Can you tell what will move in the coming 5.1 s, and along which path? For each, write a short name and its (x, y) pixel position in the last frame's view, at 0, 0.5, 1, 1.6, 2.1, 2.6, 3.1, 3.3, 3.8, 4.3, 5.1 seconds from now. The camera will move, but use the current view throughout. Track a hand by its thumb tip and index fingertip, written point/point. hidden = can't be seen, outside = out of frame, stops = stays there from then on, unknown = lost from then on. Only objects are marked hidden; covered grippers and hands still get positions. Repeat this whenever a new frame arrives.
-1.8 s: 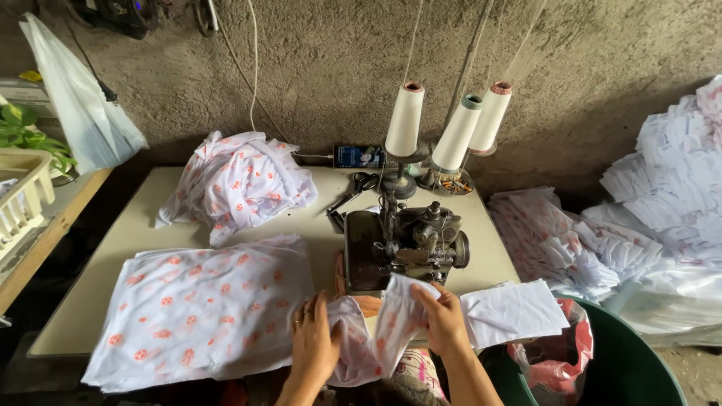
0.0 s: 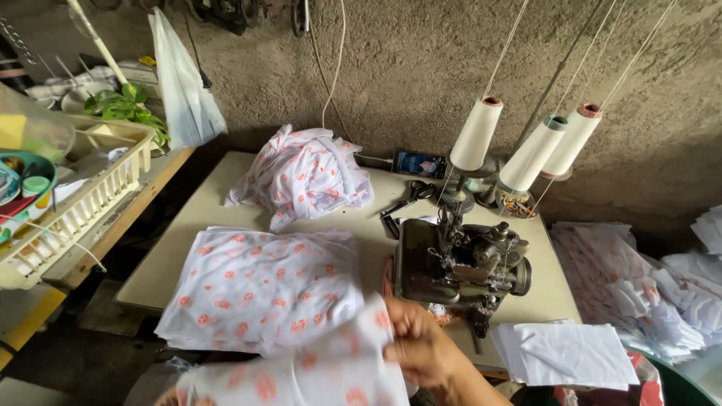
white garment with orange print: (302, 372) (192, 230) (253, 261) (289, 285) stops
white garment with orange print: hidden hidden hidden hidden (330, 164) (362, 176) (404, 366) (399, 356) (402, 351) (412, 371) (376, 328)
right hand: (380, 354)/(360, 329) (278, 214)/(277, 184) (302, 314)/(302, 294) (306, 335)/(305, 300) (318, 318)/(307, 304) (352, 344)/(363, 283) (441, 326)/(434, 319) (437, 338)/(443, 326) (478, 294)/(478, 293) (442, 311)/(433, 317) (386, 347)/(385, 355)

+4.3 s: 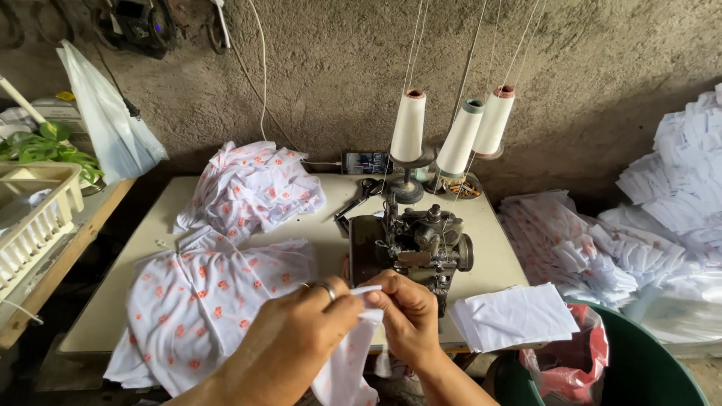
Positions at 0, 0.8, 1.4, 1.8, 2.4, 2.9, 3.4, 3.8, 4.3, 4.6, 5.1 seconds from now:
white garment with orange print: (347, 355) (313, 323) (286, 300) (281, 275) (279, 328) (298, 328) (296, 331) (302, 329) (311, 337) (312, 327) (364, 324)
left hand: (348, 321)/(364, 295) (328, 268)/(331, 259) (297, 230)/(294, 224) (287, 205)/(282, 198) (248, 246)/(247, 234) (309, 257)/(313, 246) (333, 263)/(336, 252) (310, 259)/(311, 247) (327, 276)/(328, 266) (320, 261)/(321, 253) (374, 253)/(375, 251)
right hand: (370, 294)/(366, 302) (332, 340)/(335, 348) (331, 372)/(336, 339) (347, 348)/(347, 337) (403, 363)/(415, 366) (394, 345)/(398, 328) (311, 348)/(321, 334) (348, 348)/(348, 340) (338, 351)/(346, 350) (355, 360)/(360, 353) (378, 380)/(382, 382)

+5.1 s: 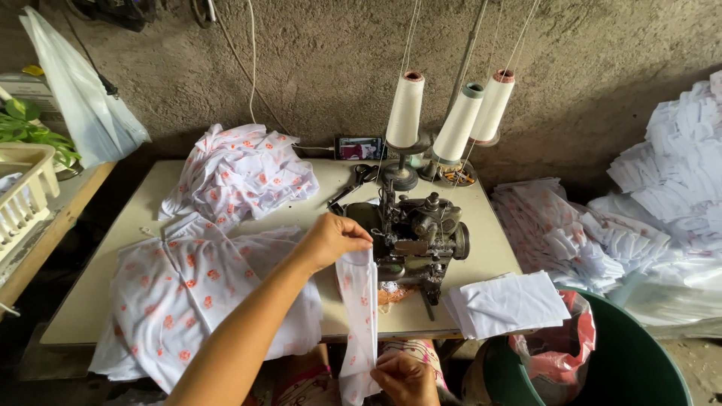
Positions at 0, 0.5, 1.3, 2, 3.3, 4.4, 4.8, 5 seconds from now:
white garment with orange print: (359, 316) (365, 331) (373, 341) (376, 333) (369, 297) (372, 281) (376, 286) (375, 287)
left hand: (370, 244)/(371, 242) (385, 262)/(379, 254) (376, 292)/(384, 261) (393, 284)/(391, 265) (394, 281)/(387, 264) (373, 333)/(373, 336) (365, 336)/(372, 351) (376, 334)/(402, 343)
right hand: (373, 372)/(377, 373) (381, 389)/(380, 387) (385, 394)/(386, 391) (391, 373)/(393, 375) (392, 293)/(388, 305) (395, 329)/(393, 342) (415, 322)/(414, 332) (409, 327)/(412, 332)

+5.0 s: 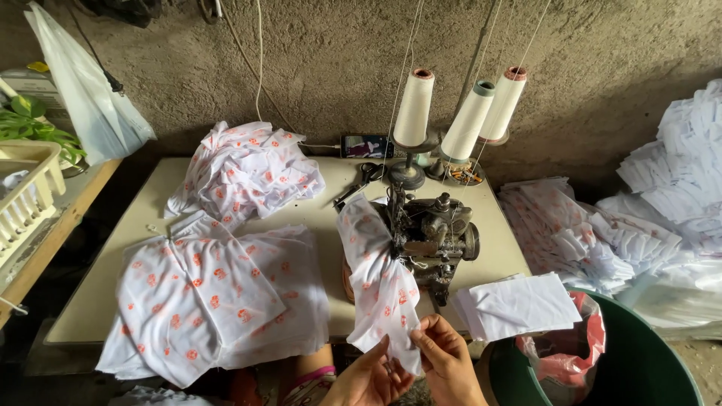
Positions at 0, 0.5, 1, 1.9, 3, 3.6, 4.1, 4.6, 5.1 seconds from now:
white garment with orange print: (381, 288) (382, 286) (389, 292) (381, 295) (380, 292) (384, 291) (377, 291) (369, 282) (369, 271)
left hand: (382, 335)/(407, 344) (374, 348)/(376, 336) (363, 324)/(395, 350) (350, 269)/(325, 259) (426, 374)/(424, 370) (434, 398)/(423, 391) (364, 272)/(366, 283) (396, 276)/(396, 268) (401, 286)/(398, 267)
right hand: (415, 329)/(418, 333) (427, 331)/(424, 325) (455, 322)/(437, 305) (411, 355)/(406, 330) (431, 368)/(428, 364) (434, 374)/(437, 374) (422, 371)/(425, 365) (395, 376)/(401, 365) (394, 358)/(399, 362)

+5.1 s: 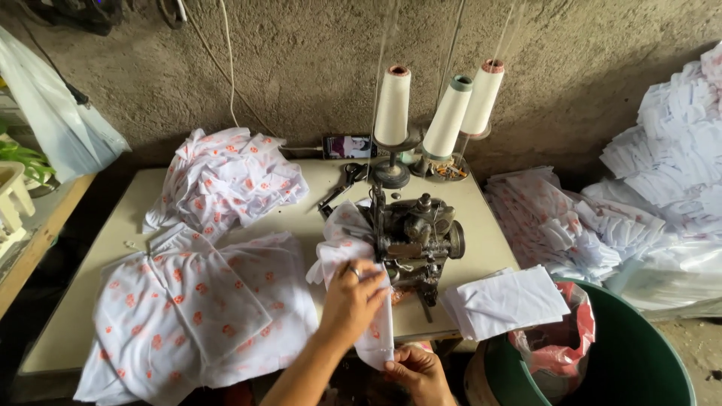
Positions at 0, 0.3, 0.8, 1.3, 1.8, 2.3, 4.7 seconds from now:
white garment with orange print: (355, 276) (352, 270) (342, 250) (353, 255) (352, 233) (329, 299) (249, 379)
left hand: (389, 290)/(385, 271) (384, 286)/(382, 266) (373, 259)/(369, 252) (343, 232)/(354, 208) (340, 196)/(340, 204) (308, 282)/(300, 266) outside/(135, 394)
right hand: (386, 363)/(392, 367) (382, 346)/(390, 340) (381, 311)/(394, 312) (382, 288)/(378, 276) (386, 282)/(380, 263) (389, 296)/(381, 300) (311, 314)/(297, 296)

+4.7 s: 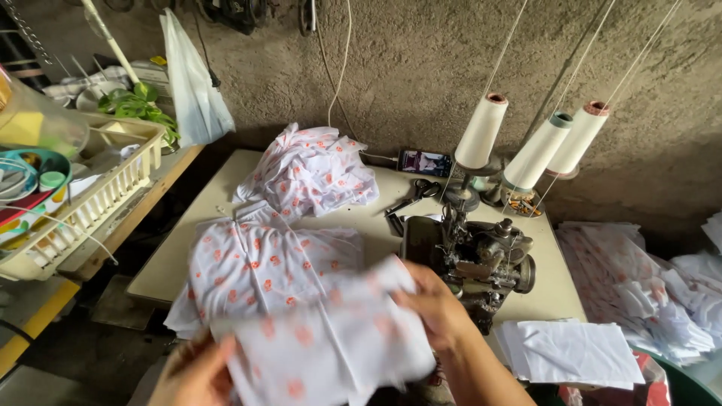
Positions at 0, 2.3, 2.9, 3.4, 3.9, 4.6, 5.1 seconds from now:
white garment with orange print: (327, 344) (264, 288) stops
white garment with orange print: hidden (365, 139) (413, 355) (425, 371) (440, 368) (441, 366) (429, 350)
left hand: (226, 345)/(226, 332) (361, 101)/(365, 66) (393, 299)/(383, 290) (391, 315)/(397, 315) (387, 311)/(390, 301) (460, 312)/(465, 302) (462, 288)/(473, 274)
right hand: (393, 301)/(378, 283) (462, 360)/(430, 347) (465, 351)/(442, 349) (502, 333)/(506, 323) (540, 338)/(530, 323) (479, 306)/(472, 305) (425, 338)/(431, 338)

